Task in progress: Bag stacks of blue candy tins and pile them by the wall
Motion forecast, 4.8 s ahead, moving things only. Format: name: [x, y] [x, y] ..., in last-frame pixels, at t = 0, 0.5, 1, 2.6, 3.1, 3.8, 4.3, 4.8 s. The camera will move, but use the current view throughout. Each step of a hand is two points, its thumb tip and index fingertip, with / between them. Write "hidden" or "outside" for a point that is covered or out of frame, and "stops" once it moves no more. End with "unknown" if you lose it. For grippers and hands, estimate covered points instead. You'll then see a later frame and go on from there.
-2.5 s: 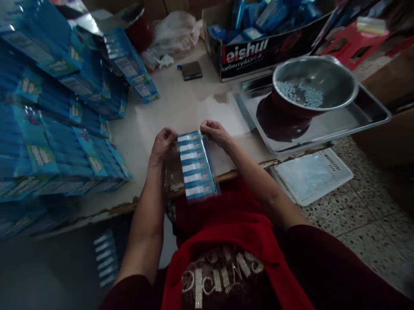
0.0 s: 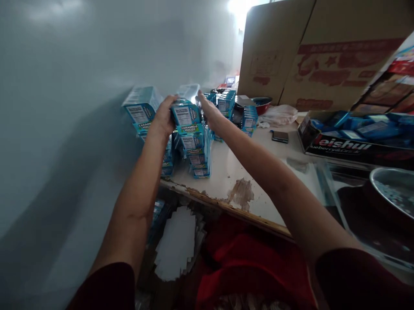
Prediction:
bagged stack of blue candy tins: [186, 105] [193, 110] stops
stack of blue candy tins: [250, 115] [250, 115] [250, 115] hidden [264, 235] stops
clear plastic bag: hidden hidden [287, 175] [294, 174] [264, 179] [255, 180] [260, 181] [263, 184]
left hand: [175, 87]/[178, 98] [227, 216]/[232, 208] [254, 149]/[239, 139] unknown

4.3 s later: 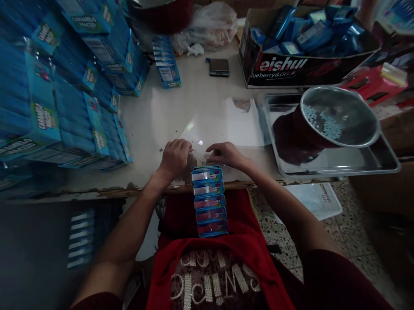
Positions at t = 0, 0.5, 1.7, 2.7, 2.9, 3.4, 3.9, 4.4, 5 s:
clear plastic bag: [199, 142] [204, 144] [203, 127] [210, 138] [203, 136] [209, 142] [194, 137] [204, 136] [223, 148]
left hand: [191, 148]/[191, 151] [190, 161]/[192, 164] [188, 184]/[189, 185] [191, 188]/[188, 184] [192, 188]/[189, 186] [193, 187]/[188, 184] [192, 195]/[186, 191] [188, 192]/[189, 193] [202, 205]/[205, 207]
right hand: [208, 158]/[207, 155] [217, 159]/[218, 161] [227, 178]/[224, 178] [223, 187]/[226, 194] [230, 189]/[232, 195] [227, 183]/[224, 184] [228, 194]/[227, 193] [226, 189]/[221, 187] [238, 200]/[234, 203]

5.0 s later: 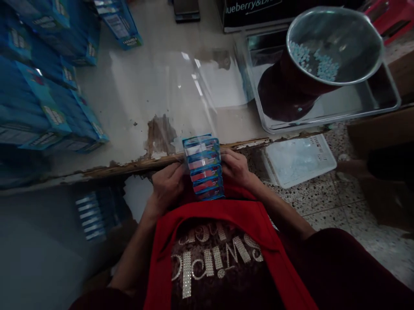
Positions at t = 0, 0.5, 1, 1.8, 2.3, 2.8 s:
stack of blue candy tins: [204, 168] [207, 168] [202, 171] [195, 174] [193, 172] [192, 170]
clear plastic bag: [195, 108] [208, 125] [202, 143] [189, 150] stops
left hand: [183, 170]/[188, 172] [187, 178]/[194, 179] [188, 188]/[190, 186] [189, 191]/[190, 192] unknown
right hand: [219, 161]/[216, 164] [227, 184]/[225, 185] [224, 188]/[225, 189] [221, 187]/[219, 188] [186, 122]/[198, 100] [168, 93]/[185, 107]

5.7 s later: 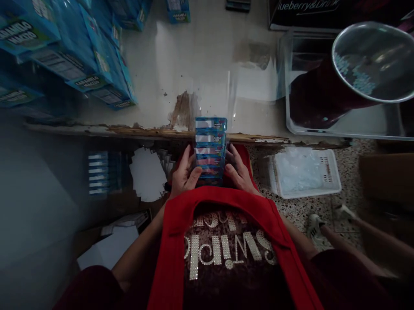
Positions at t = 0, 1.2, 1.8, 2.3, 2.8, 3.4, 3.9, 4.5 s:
stack of blue candy tins: [210, 149] [209, 151] [209, 151] [209, 149] [207, 151] [211, 149] [211, 120] [211, 112]
clear plastic bag: [212, 127] [210, 128] [209, 126] [210, 128] [206, 131] [207, 132] [211, 109] [210, 105]
left hand: [203, 172]/[189, 147] [202, 113]/[197, 117] [203, 100]/[200, 112] [179, 134]/[175, 126] [199, 169]/[200, 149] [217, 188]/[211, 150] [214, 161]/[189, 125] [206, 146]/[182, 126]
right hand: [224, 169]/[228, 143] [215, 117]/[223, 123] [218, 101]/[220, 113] [239, 137]/[240, 126] [214, 180]/[223, 146] [213, 182]/[226, 144] [221, 159]/[228, 125] [219, 149]/[224, 141]

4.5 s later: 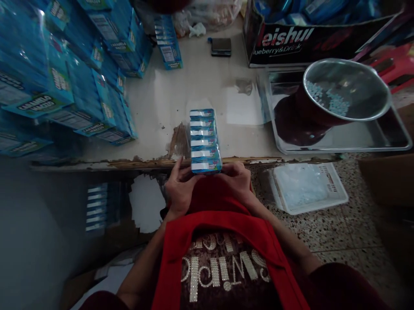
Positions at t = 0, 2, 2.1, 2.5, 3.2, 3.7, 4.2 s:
stack of blue candy tins: [204, 140] [121, 104] [127, 104] stops
stack of blue candy tins: [168, 45] [168, 45] [168, 45] [168, 45] [180, 66] [203, 144] [204, 144]
clear plastic bag: [204, 134] [121, 100] [127, 100] stops
left hand: [203, 174]/[178, 156] [150, 133]/[139, 128] [154, 141]/[146, 135] [191, 99]/[167, 82] [187, 95]/[166, 70] [209, 170]/[187, 150] [195, 161]/[189, 160]
right hand: [215, 174]/[220, 165] [130, 101]/[135, 93] [130, 99]/[133, 90] [246, 128]/[240, 113] [247, 122]/[243, 123] [248, 120]/[244, 118] [243, 120]/[249, 121]

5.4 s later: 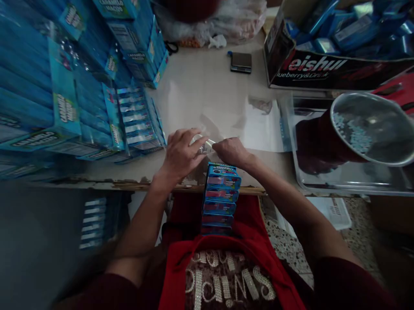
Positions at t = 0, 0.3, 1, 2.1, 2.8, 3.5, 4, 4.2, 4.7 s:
stack of blue candy tins: [220, 198] [220, 198] [220, 198] [215, 197] [214, 196] [214, 202] [215, 200] [217, 205] [213, 206]
clear plastic bag: [207, 138] [216, 132] [232, 144] [218, 142] [211, 142] [219, 145] [223, 143] [222, 146] [216, 186]
left hand: [204, 153]/[206, 142] [205, 145]/[206, 149] [211, 159]/[212, 160] [196, 181]/[190, 179] [200, 183]/[198, 182] [201, 196]/[199, 194] unknown
right hand: [220, 150]/[219, 153] [217, 153]/[223, 148] [240, 168]/[236, 171] [238, 190]/[237, 188] [236, 184]/[236, 185] [238, 199]/[234, 201] [239, 186]/[233, 166] [245, 201]/[231, 173] [236, 270]/[238, 212]

